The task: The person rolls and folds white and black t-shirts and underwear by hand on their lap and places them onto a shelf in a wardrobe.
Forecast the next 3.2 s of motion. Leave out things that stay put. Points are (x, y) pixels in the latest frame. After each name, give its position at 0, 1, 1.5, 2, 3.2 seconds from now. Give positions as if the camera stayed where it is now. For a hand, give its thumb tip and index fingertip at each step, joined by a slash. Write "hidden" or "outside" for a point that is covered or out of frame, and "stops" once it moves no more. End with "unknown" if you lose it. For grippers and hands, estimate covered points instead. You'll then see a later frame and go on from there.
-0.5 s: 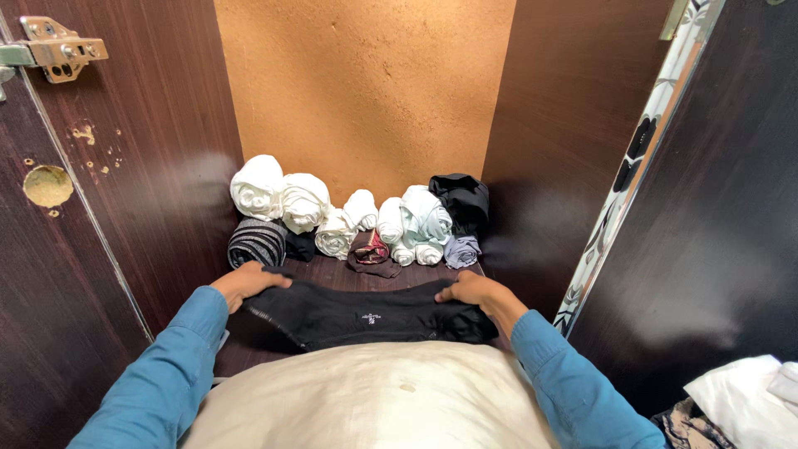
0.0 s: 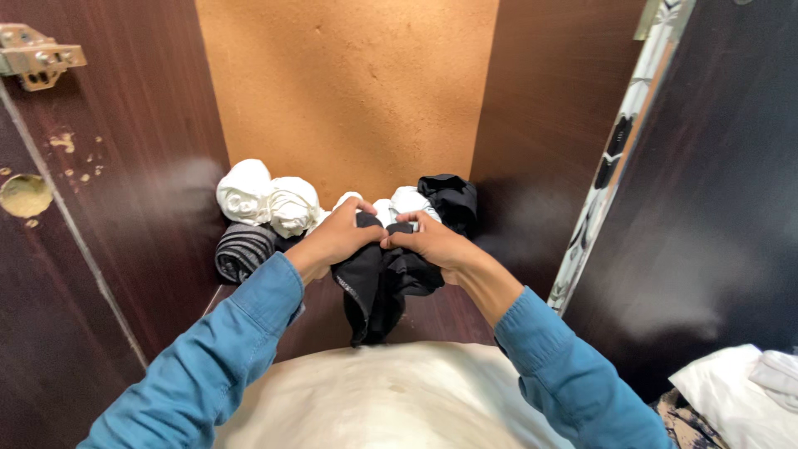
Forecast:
black underwear with white logo: (378, 277) outside outside outside outside
left hand: (384, 234)/(373, 215) outside outside outside (379, 296)/(384, 281)
right hand: (389, 244)/(394, 225) outside outside outside (489, 310)/(492, 280)

